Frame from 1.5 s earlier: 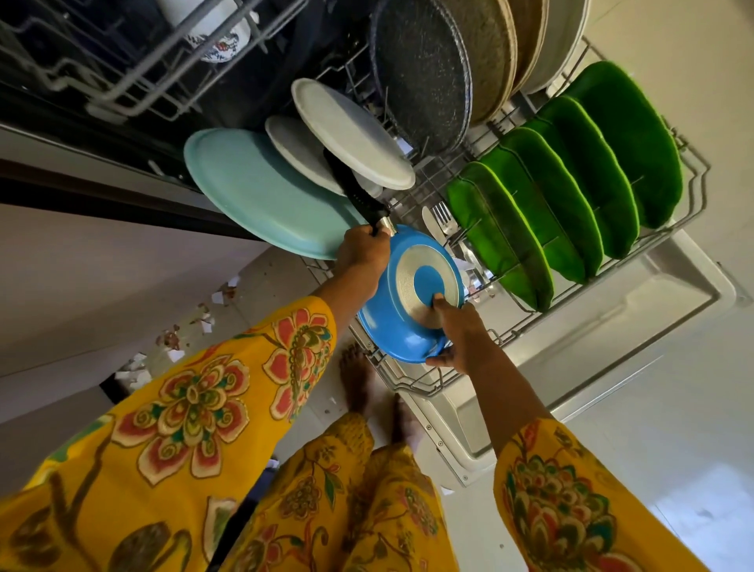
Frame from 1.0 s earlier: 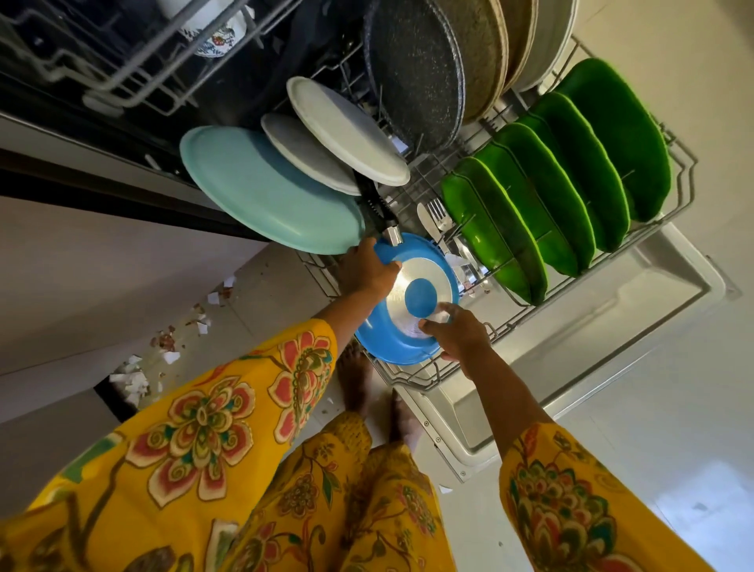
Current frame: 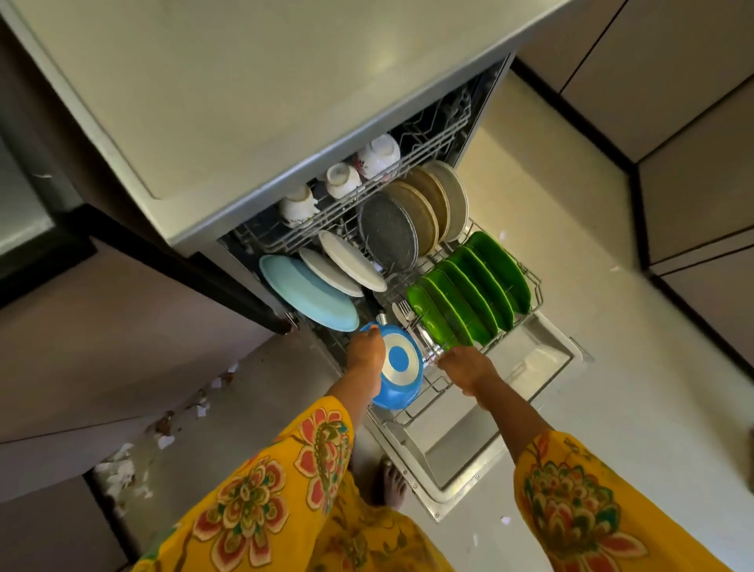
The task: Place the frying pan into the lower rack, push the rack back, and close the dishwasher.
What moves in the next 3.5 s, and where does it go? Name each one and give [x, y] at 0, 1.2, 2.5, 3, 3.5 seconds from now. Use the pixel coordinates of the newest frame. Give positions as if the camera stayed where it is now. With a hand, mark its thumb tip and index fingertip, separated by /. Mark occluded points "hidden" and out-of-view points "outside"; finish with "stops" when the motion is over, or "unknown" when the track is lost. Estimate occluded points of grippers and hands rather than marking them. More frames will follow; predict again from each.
lower wire dishwasher rack: [412, 289] [442, 295] [403, 264] [374, 241] [361, 223]
left hand: [374, 328]/[378, 339] [439, 382]/[445, 388] [408, 345]/[401, 341] [372, 309]/[367, 308] [336, 264]/[338, 256]
right hand: [443, 359]/[442, 364] [502, 349]/[509, 354] [440, 299]/[446, 299] [406, 268]/[413, 268] [384, 229]/[380, 234]

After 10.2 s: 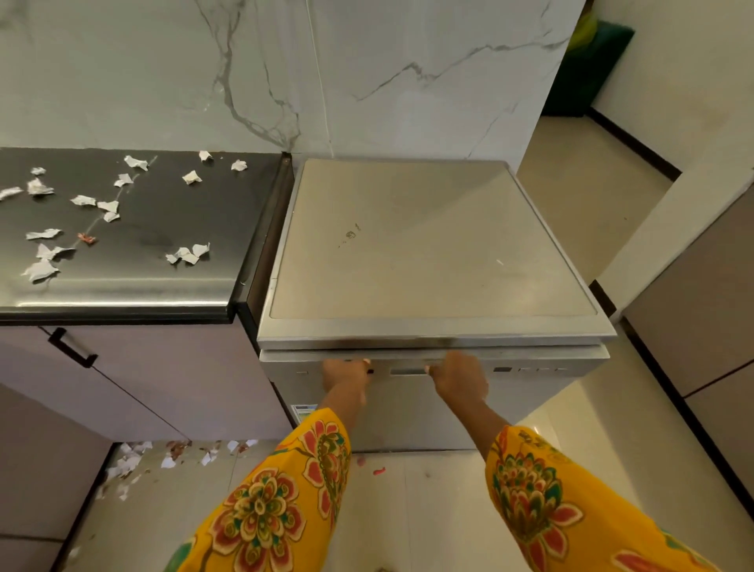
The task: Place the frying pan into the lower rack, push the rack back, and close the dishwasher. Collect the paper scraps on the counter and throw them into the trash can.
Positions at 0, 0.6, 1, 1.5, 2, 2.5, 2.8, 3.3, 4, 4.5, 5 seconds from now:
silver dishwasher door: [422, 395] [420, 399] [418, 397] [418, 394] [422, 398] [407, 399] stops
left hand: [366, 368]/[353, 372] [349, 375]/[349, 336] [354, 380]/[355, 332] [354, 375]/[354, 329] [361, 354]/[357, 319] [345, 302]/[321, 264] [317, 242]/[281, 199] [253, 112]/[212, 57] [201, 16]/outside outside outside
right hand: [431, 365]/[444, 368] [437, 373]/[430, 333] [427, 371]/[426, 325] [427, 356]/[425, 326] [412, 352]/[416, 325] [376, 303]/[393, 297] [342, 253]/[354, 222] [283, 115]/[294, 75] [224, 25]/outside outside outside

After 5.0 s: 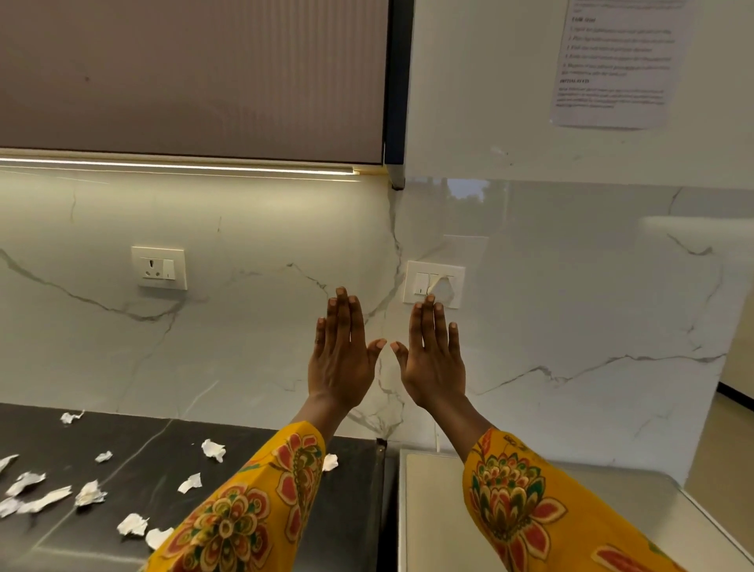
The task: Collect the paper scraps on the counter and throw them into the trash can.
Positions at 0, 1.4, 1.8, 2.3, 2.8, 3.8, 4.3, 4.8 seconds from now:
left hand: [379, 335]/[345, 292] [369, 378]/[339, 341] [369, 425]/[335, 381] [369, 530]/[334, 466] outside outside outside outside
right hand: [397, 338]/[424, 302] [398, 344]/[417, 315] [387, 402]/[414, 366] [392, 526]/[422, 474] outside outside outside outside

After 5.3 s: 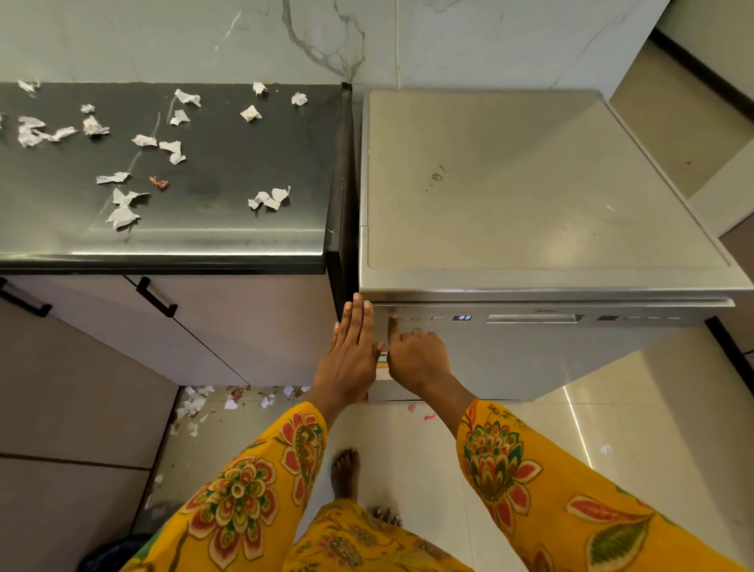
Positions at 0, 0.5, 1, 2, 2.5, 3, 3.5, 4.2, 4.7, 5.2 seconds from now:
bunch of white paper scraps: [188, 159] [188, 159] [188, 159] [188, 159] [193, 156] [196, 160] [206, 148] [242, 133] [242, 124] [237, 127]
left hand: [380, 340]/[363, 301] [367, 308]/[378, 274] [371, 289]/[376, 278] [208, 221]/[151, 201] [151, 197]/[89, 178] [165, 183]/[110, 162] [180, 159]/[126, 135] [214, 133]/[170, 100] [225, 117]/[184, 78] [207, 90]/[202, 85]
right hand: [390, 345]/[393, 315] [400, 301]/[381, 286] [408, 284]/[400, 285] [252, 219]/[285, 185] [219, 192]/[251, 167] [180, 190]/[208, 162] [176, 157]/[204, 135] [247, 118]/[275, 91] [236, 109]/[256, 80] [209, 116]/[224, 88]

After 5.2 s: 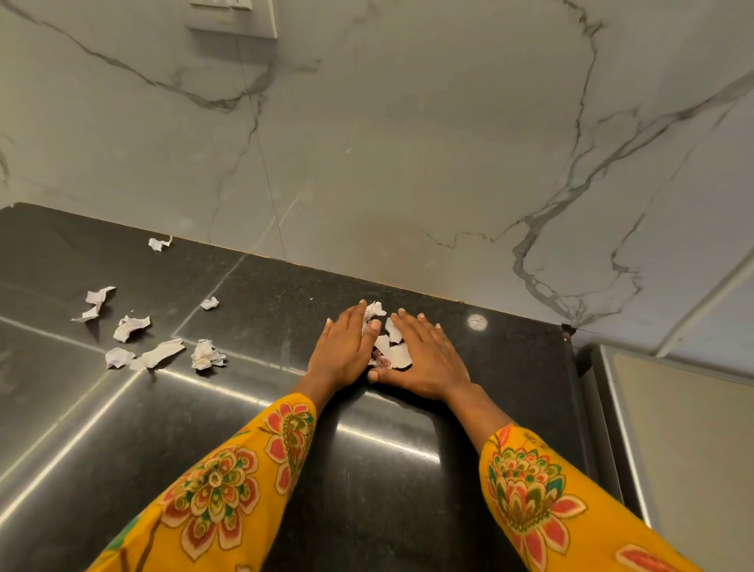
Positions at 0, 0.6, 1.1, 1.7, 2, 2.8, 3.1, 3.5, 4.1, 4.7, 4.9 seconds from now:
bunch of white paper scraps: [386, 342] [372, 369] [366, 406] [327, 468] [277, 486] outside outside outside hidden outside outside
left hand: [373, 320]/[364, 299] [363, 331]/[370, 337] [351, 371]/[371, 364] [310, 428]/[332, 430] [259, 439]/[288, 439] [97, 567]/[123, 555] outside outside outside unknown
right hand: [370, 373]/[394, 311] [360, 378]/[365, 335] [354, 397]/[357, 386] [319, 424]/[313, 434] [256, 438]/[255, 446] outside outside outside outside outside outside

